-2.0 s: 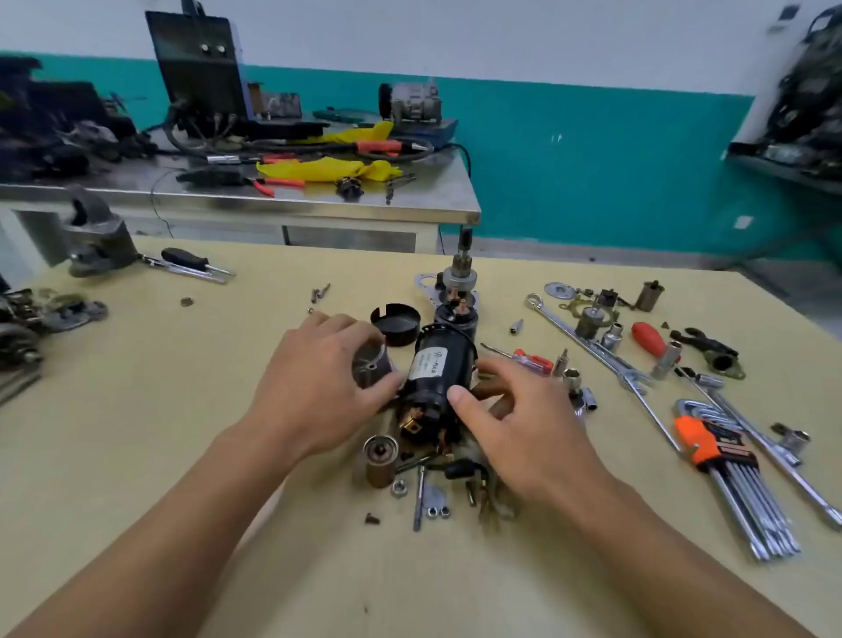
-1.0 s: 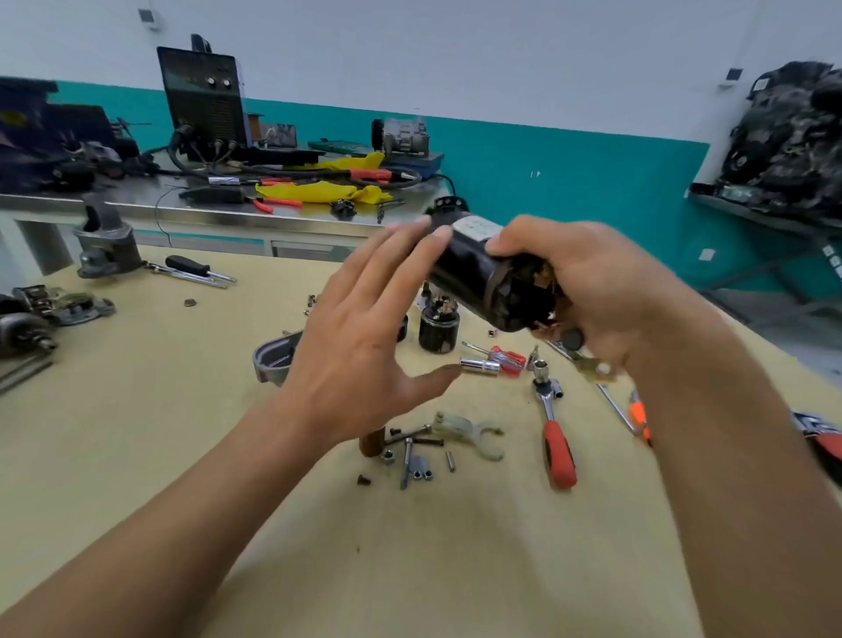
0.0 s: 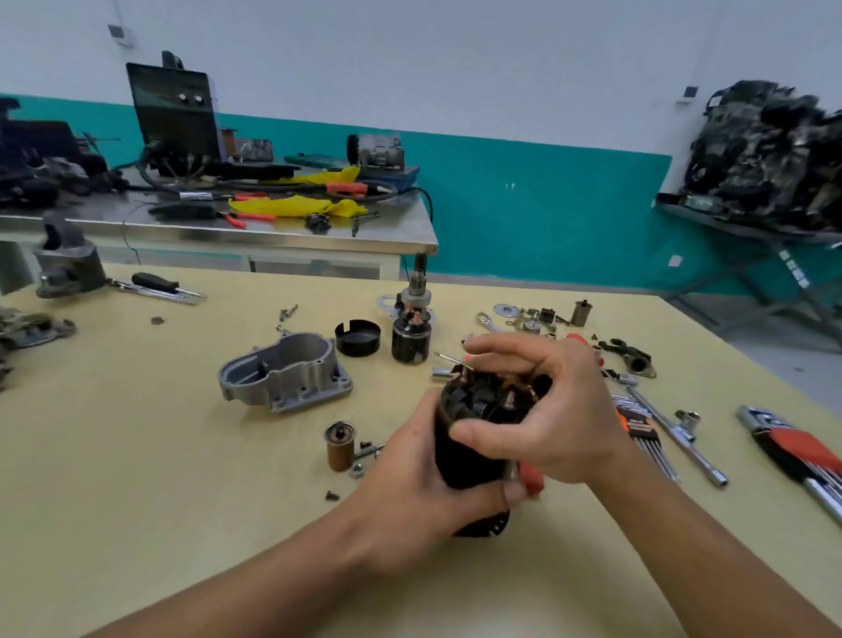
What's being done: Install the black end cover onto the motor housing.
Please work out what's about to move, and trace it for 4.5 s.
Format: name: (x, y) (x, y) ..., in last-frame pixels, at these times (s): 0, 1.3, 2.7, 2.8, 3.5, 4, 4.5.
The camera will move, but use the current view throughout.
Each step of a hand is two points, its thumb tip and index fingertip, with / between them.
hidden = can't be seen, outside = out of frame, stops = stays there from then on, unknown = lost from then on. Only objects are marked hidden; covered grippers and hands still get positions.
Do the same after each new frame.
black cylindrical motor housing with brush holder and lead: (476, 450) (457, 450) (436, 467) stops
left hand: (518, 486)/(491, 408) (494, 460)/(469, 350) (468, 416)/(465, 366) (466, 417)/(467, 369) (458, 379)/(466, 371) (449, 376)/(464, 374) (462, 379)/(471, 376)
right hand: (461, 433)/(461, 339) (520, 395)/(492, 367) (478, 438)/(461, 401) (478, 438)/(461, 401) (492, 393)/(469, 368) (481, 387)/(471, 358) (495, 402)/(487, 365)

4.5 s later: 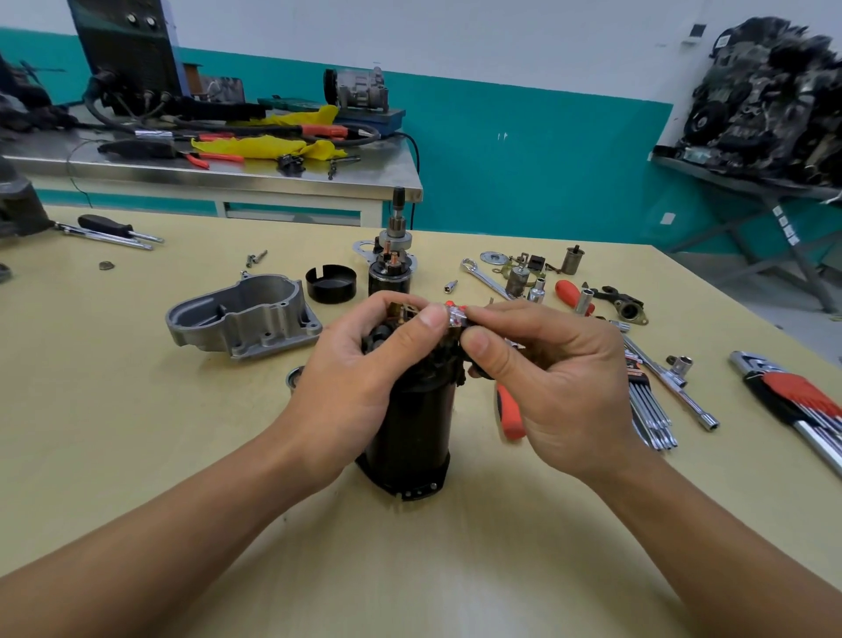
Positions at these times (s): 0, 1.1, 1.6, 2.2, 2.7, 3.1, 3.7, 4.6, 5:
left hand: (433, 305)/(446, 309) (441, 331)/(444, 313) (449, 351)/(448, 314) (432, 315)/(458, 320) (441, 317)/(455, 331) (448, 311)/(447, 332) (460, 407)/(458, 309) (435, 415)/(453, 302) (433, 408)/(450, 302)
right hand: (473, 335)/(465, 295) (460, 357)/(452, 327) (460, 367)/(449, 344) (458, 372)/(444, 361) (450, 393)/(442, 371) (445, 388)/(437, 337) (496, 343)/(469, 312) (490, 344)/(467, 335) (497, 354)/(471, 327)

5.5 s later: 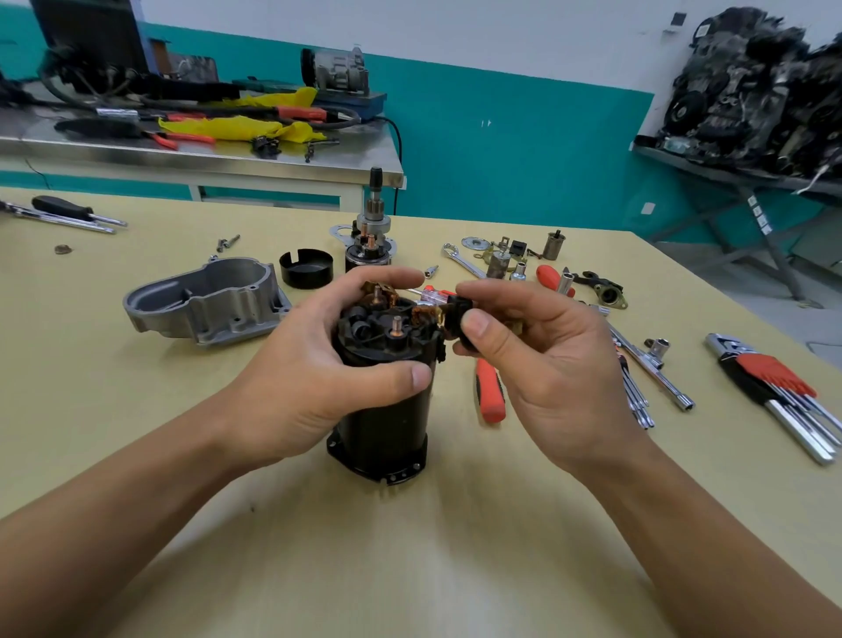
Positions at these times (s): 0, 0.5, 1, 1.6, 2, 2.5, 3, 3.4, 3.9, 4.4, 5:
black cylindrical motor housing with brush holder and lead: (383, 391) (382, 391) (387, 390) (380, 398) (379, 396) (379, 400) (380, 396) (376, 395) (373, 397) (375, 408) (374, 409)
left hand: (421, 384)/(428, 281) (441, 388)/(428, 280) (454, 392)/(428, 301) (434, 399)/(428, 310) (420, 386)/(426, 280) (420, 397)/(437, 289) (421, 369)/(423, 280) (417, 366)/(414, 290) (421, 367)/(415, 295) (401, 368)/(420, 292) (407, 366)/(421, 289)
right hand: (473, 321)/(460, 288) (469, 321)/(460, 285) (451, 333)/(461, 290) (452, 333)/(453, 297) (439, 358)/(429, 311) (438, 359)/(437, 326) (426, 350)/(434, 277) (421, 351)/(436, 293) (460, 325)/(430, 297) (452, 325)/(419, 316) (446, 320)/(428, 301)

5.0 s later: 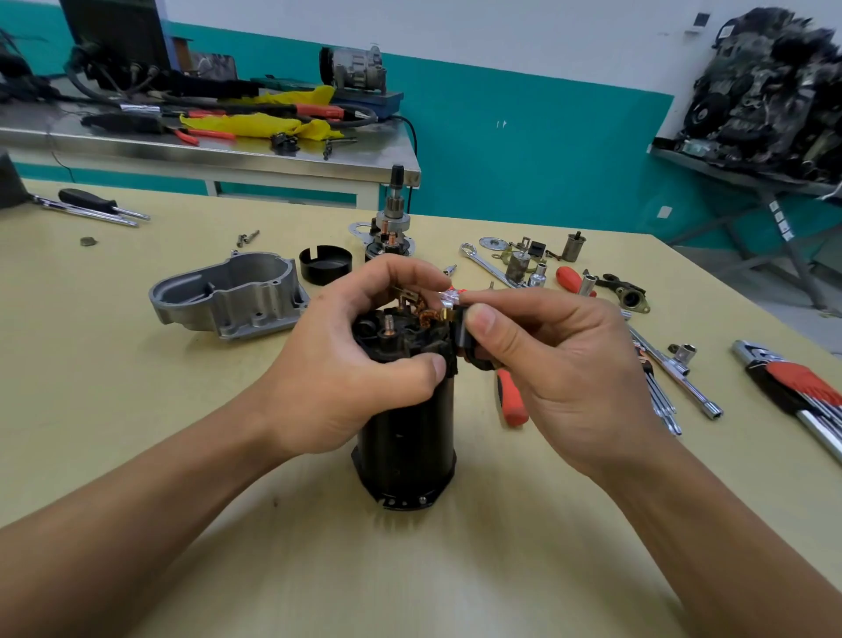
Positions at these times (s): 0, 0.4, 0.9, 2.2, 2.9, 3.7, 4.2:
left hand: (440, 364)/(452, 287) (450, 366)/(459, 291) (486, 368)/(450, 293) (424, 365)/(464, 286) (426, 399)/(464, 347) (424, 397)/(455, 343) (426, 365)/(452, 342)
right hand: (480, 318)/(460, 299) (480, 316)/(470, 298) (484, 340)/(478, 304) (470, 358)/(441, 351) (455, 420)/(504, 409) (461, 419)/(478, 408) (461, 392)/(467, 384)

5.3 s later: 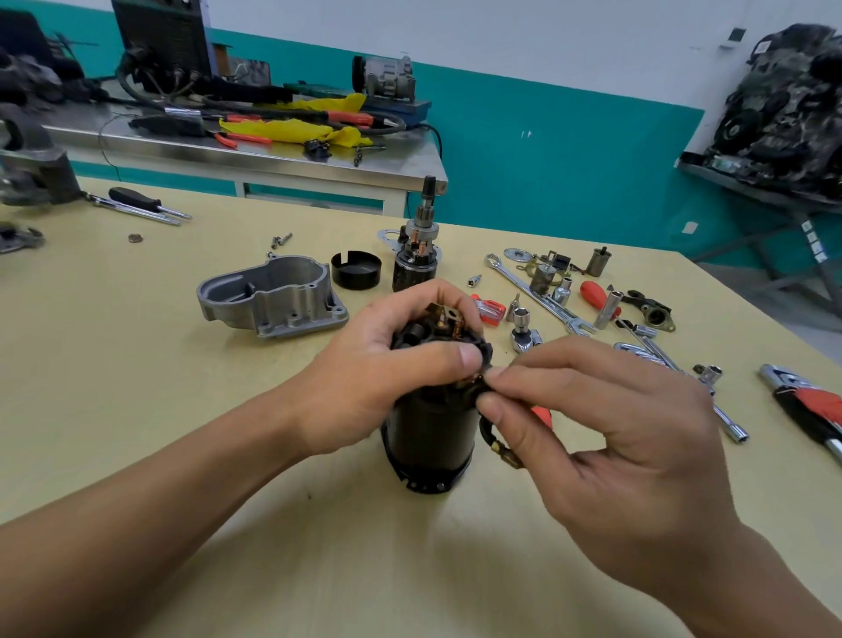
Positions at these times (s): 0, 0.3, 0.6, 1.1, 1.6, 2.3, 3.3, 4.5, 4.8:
left hand: (479, 364)/(486, 337) (471, 360)/(479, 329) (473, 372)/(485, 337) (476, 387)/(481, 338) (461, 386)/(485, 344) (458, 384)/(490, 352) (448, 379)/(473, 376) (459, 372)/(483, 342) (428, 355)/(472, 342)
right hand: (492, 391)/(488, 381) (483, 384)/(470, 366) (473, 409)/(480, 361) (486, 396)/(492, 388) (479, 403)/(472, 385) (478, 376)/(467, 386) (469, 399)/(478, 382) (464, 389)/(468, 357) (467, 386)/(472, 362)

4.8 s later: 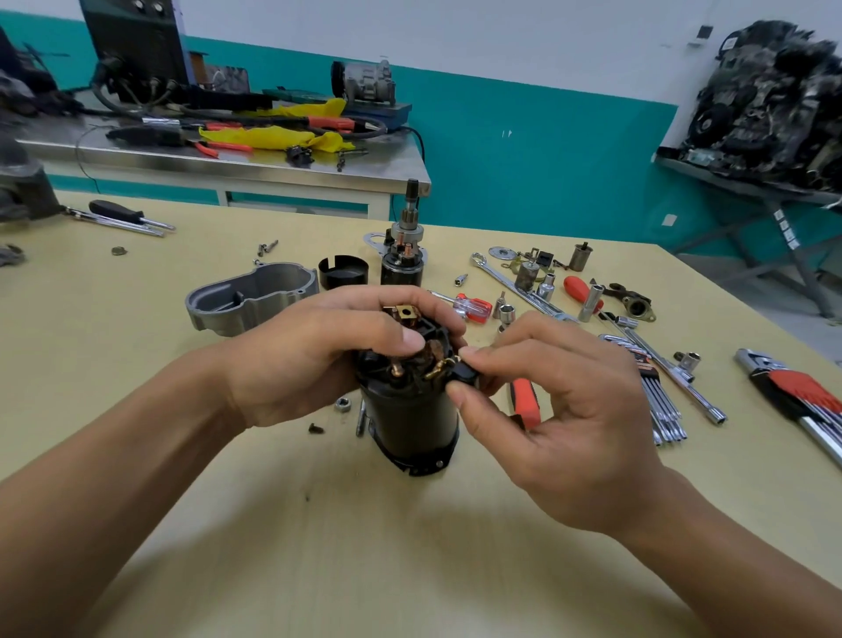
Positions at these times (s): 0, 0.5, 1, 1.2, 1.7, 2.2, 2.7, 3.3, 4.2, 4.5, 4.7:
black cylindrical motor housing with brush holder and lead: (409, 395) (414, 396) (412, 394) (413, 393) (415, 393) (414, 394) (417, 401) (418, 402) (433, 400) stops
left hand: (416, 354)/(459, 340) (417, 365)/(469, 339) (416, 363)/(461, 338) (417, 365)/(461, 341) (443, 370)/(463, 339) (439, 382)/(463, 341) (433, 373)/(459, 340) (426, 377)/(439, 312) (410, 367)/(447, 305) (414, 360)/(449, 297) (413, 358)/(449, 300)
right hand: (456, 382)/(459, 359) (467, 386)/(472, 367) (467, 364)/(462, 342) (477, 370)/(466, 339) (451, 385)/(459, 343) (460, 390)/(462, 361) (443, 386)/(446, 356) (456, 378)/(431, 349) (431, 392)/(452, 369) (438, 381)/(434, 341) (441, 355)/(418, 339)

